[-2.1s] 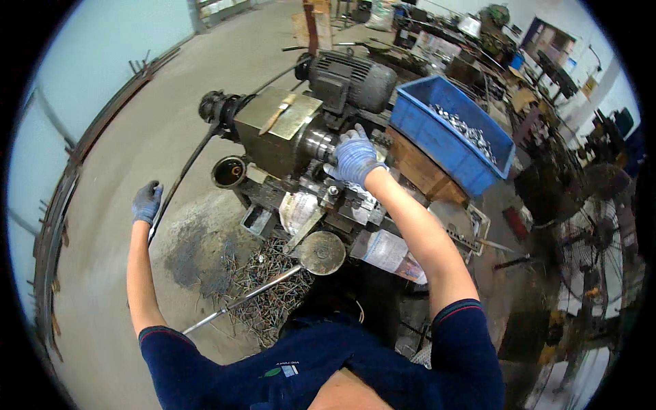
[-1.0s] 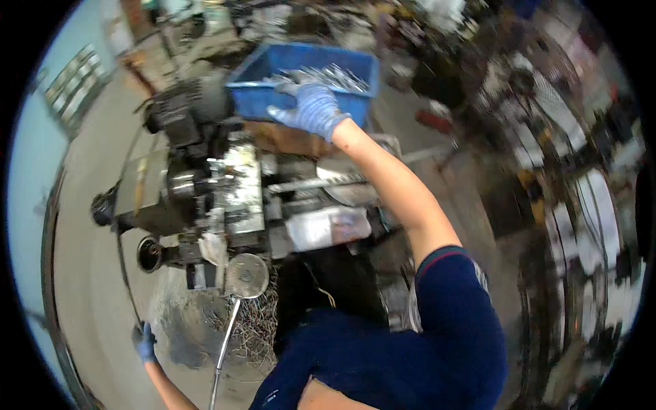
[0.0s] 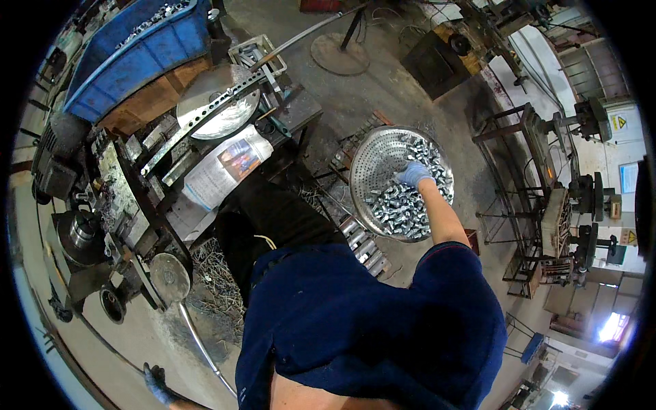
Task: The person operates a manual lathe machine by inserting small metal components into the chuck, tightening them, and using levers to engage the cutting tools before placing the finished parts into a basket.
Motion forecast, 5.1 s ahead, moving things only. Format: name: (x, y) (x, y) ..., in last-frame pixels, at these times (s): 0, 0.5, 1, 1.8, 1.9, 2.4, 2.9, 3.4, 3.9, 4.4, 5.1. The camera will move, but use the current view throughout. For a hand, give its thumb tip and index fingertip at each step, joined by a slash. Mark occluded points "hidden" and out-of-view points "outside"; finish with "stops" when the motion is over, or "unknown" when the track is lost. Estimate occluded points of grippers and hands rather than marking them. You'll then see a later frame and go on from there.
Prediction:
long curved metal lever: (108, 344) (103, 347) (136, 388) (136, 388) (136, 388) (143, 368) (137, 365) (129, 380) (119, 372) stops
chrome lever with round disc: (200, 343) (200, 343) (200, 343) (200, 343) (200, 343) (200, 343) (200, 343) (200, 343) (200, 343) (200, 343) (197, 328)
straight steel lever with large disc and perforated link: (302, 35) (302, 35) (302, 35) (302, 35) (302, 35) (302, 35) (302, 35) (302, 35) (302, 35) (302, 35) (331, 58)
small shiny metal part: hidden (378, 152) (155, 239) (125, 281) hidden hidden hidden (91, 214) stops
left hand: (143, 364)/(145, 363) (137, 367)/(126, 364) (135, 255)/(150, 234) (128, 295)/(135, 290) (115, 328)/(118, 314) (171, 378)/(177, 377) (162, 372)/(163, 375) (146, 388)/(145, 389) (152, 322)/(148, 323) (155, 303)/(151, 302) (211, 328)/(204, 323)
right hand: (395, 176)/(405, 170) (369, 156)/(373, 150) (179, 276)/(156, 266) (148, 318)/(137, 302) (128, 300)/(116, 279) (102, 239)/(96, 214) (86, 244)/(87, 222) (90, 230)/(89, 212) (189, 113)/(192, 106) (284, 68)/(291, 63) (326, 66)/(336, 55)

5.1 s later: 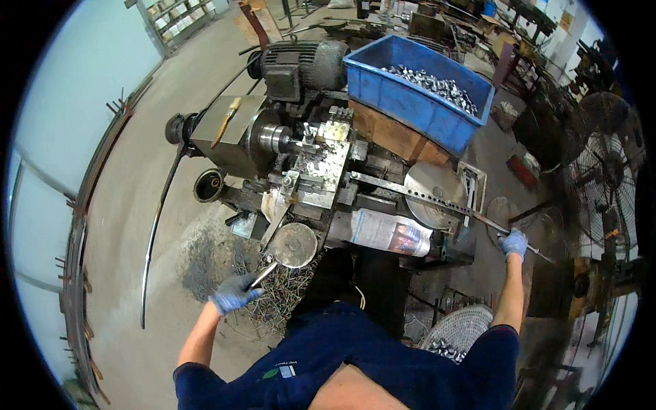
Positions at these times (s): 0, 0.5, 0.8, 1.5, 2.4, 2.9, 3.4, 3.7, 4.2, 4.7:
long curved metal lever: (158, 213) (158, 213) (158, 213) (158, 213) (158, 213) (157, 214) (172, 226) (174, 219) (175, 207) (167, 191)
chrome lever with round disc: (256, 281) (255, 280) (255, 279) (244, 293) stops
straight steel lever with large disc and perforated link: (507, 235) (486, 276) (482, 272) (498, 202) (504, 204) stops
left hand: (262, 292)/(259, 283) (263, 286)/(258, 280) (259, 284)/(256, 280) (235, 266)/(240, 265) (244, 228)/(239, 226) (151, 222)/(147, 220) (185, 265)/(175, 263) (183, 249)/(184, 248) (176, 245)/(178, 244) (170, 233)/(164, 242)
right hand: (500, 236)/(511, 234) (478, 272)/(487, 279) (472, 270)/(486, 269) (478, 210)/(496, 199) (459, 229)/(465, 228) (285, 159)/(297, 143) (287, 164)/(291, 148) (309, 130)/(330, 114) (423, 148)/(435, 131) (463, 334)/(469, 340)

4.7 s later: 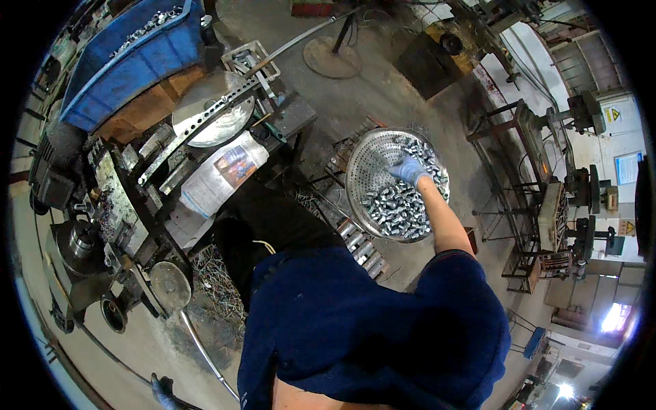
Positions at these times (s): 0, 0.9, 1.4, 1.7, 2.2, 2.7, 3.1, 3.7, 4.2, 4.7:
long curved metal lever: (111, 357) (133, 399) (133, 399) (133, 399) (133, 399) (133, 399) (139, 388) (128, 381) (126, 376) (126, 376)
small shiny metal part: (388, 168) (290, 144) (157, 249) (140, 252) (107, 249) (104, 233) (102, 222) (100, 207) (95, 216) (95, 216)
left hand: (149, 371)/(156, 380) (113, 332)/(108, 319) (137, 270)/(134, 228) (116, 272)/(117, 236) (91, 316)/(94, 286) (148, 408)/(145, 397) (174, 391)/(165, 392) (155, 397)/(149, 395) (162, 299)/(159, 297) (174, 337)/(168, 334)
right hand: (382, 168)/(394, 165) (297, 161)/(294, 139) (183, 294)/(155, 275) (169, 291)/(149, 276) (108, 271)/(103, 251) (110, 232)/(100, 213) (109, 232)/(98, 214) (108, 232)/(102, 211) (190, 127)/(187, 108) (299, 60)/(299, 39)

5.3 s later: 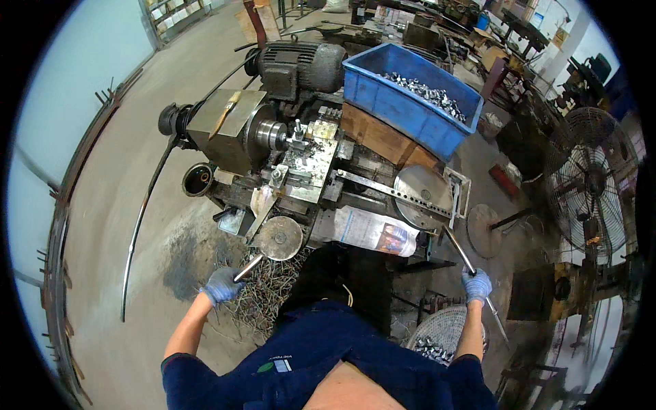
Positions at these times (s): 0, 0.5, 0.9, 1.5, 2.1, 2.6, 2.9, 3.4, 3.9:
long curved metal lever: (145, 205) (145, 205) (145, 205) (145, 205) (145, 205) (159, 206) (160, 215) (166, 201) (156, 179)
chrome lever with round disc: (240, 276) (239, 276) (245, 275) (232, 288) stops
straight steel lever with large disc and perforated link: (473, 271) (465, 270) (488, 211) (488, 204) stops
left hand: (245, 286)/(245, 277) (243, 283)/(241, 277) (253, 286)/(247, 281) (230, 217)/(223, 212) (213, 214)/(209, 212) (165, 241)/(156, 243) (162, 248)/(157, 248) (169, 232)/(168, 233) (158, 221)/(157, 227)
right hand: (465, 268)/(474, 274) (456, 269)/(468, 270) (482, 208)/(496, 203) (445, 274)/(455, 272) (380, 166)/(388, 156) (278, 160)/(281, 144) (271, 151)/(286, 141) (379, 121)/(389, 104) (481, 302)/(486, 308)

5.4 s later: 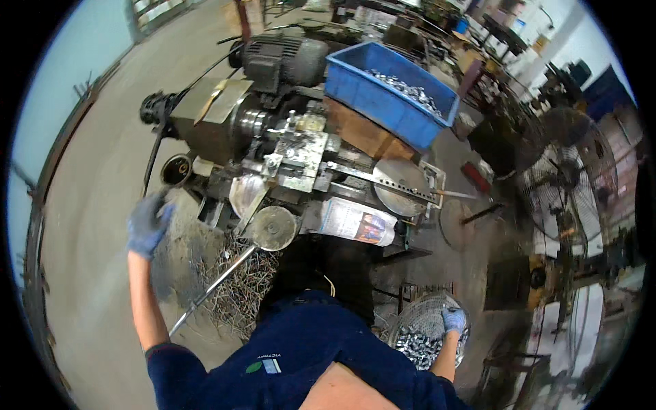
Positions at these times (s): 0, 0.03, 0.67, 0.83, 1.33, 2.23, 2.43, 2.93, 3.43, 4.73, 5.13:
long curved metal lever: (147, 184) (147, 184) (147, 184) (147, 184) (147, 184) (147, 184) (147, 184) (141, 213) (129, 199) stops
small shiny metal part: (447, 306) (449, 302) (442, 284) (440, 278) (431, 256) (309, 195) hidden hidden hidden (271, 129) (271, 129)
left hand: (166, 211)/(162, 195) (184, 202)/(183, 180) (424, 383)/(458, 369) (421, 385)/(452, 369) (364, 268)/(375, 254) (310, 188)/(298, 192) (196, 168)/(199, 174) (145, 252)/(139, 255) (122, 231)/(121, 230) (184, 217)/(180, 216) (199, 199)/(198, 198)
right hand: (443, 307)/(451, 311) (445, 304)/(453, 308) (447, 284)/(449, 288) (447, 284)/(451, 289) (430, 263)/(432, 258) (304, 224)/(307, 207) (280, 174)/(287, 158) (257, 143)/(272, 132) (253, 127)/(270, 124) (370, 163)/(376, 157) (448, 216)/(453, 216)

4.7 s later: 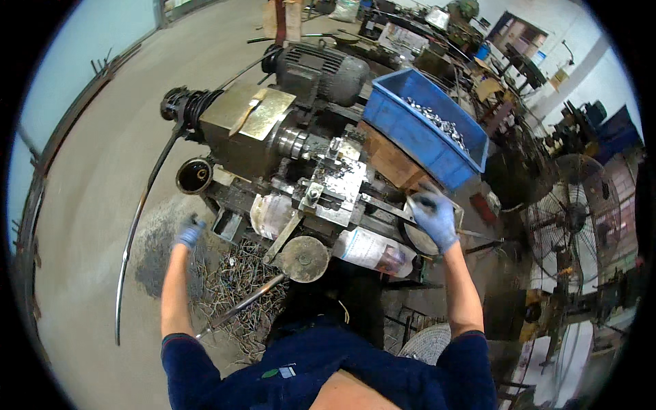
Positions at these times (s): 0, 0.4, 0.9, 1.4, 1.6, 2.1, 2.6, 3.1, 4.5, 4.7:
long curved metal lever: (140, 203) (140, 203) (140, 203) (140, 203) (140, 203) (140, 203) (140, 203) (140, 203) (165, 208) (167, 202)
chrome lever with round disc: (246, 302) (246, 302) (246, 302) (248, 287) (248, 286) (247, 290) (244, 303) stops
straight steel lever with large disc and perforated link: (476, 235) (476, 235) (485, 245) (465, 296) (462, 297) (478, 271) (483, 239) stops
left hand: (202, 221)/(198, 219) (221, 206)/(219, 203) (240, 287)/(239, 276) (253, 296)/(250, 289) (250, 294)/(248, 286) (246, 298)/(244, 290) (213, 235)/(206, 227) (230, 227)/(222, 225) (164, 250)/(156, 248) (164, 240)/(158, 238)
right hand: (411, 202)/(416, 197) (468, 256)/(472, 256) (470, 248)/(480, 240) (451, 292)/(461, 295) (449, 293)/(459, 296) (469, 265)/(479, 264) (446, 270)/(462, 264) (446, 292)/(451, 293) (305, 167)/(310, 153) (324, 149)/(348, 151)

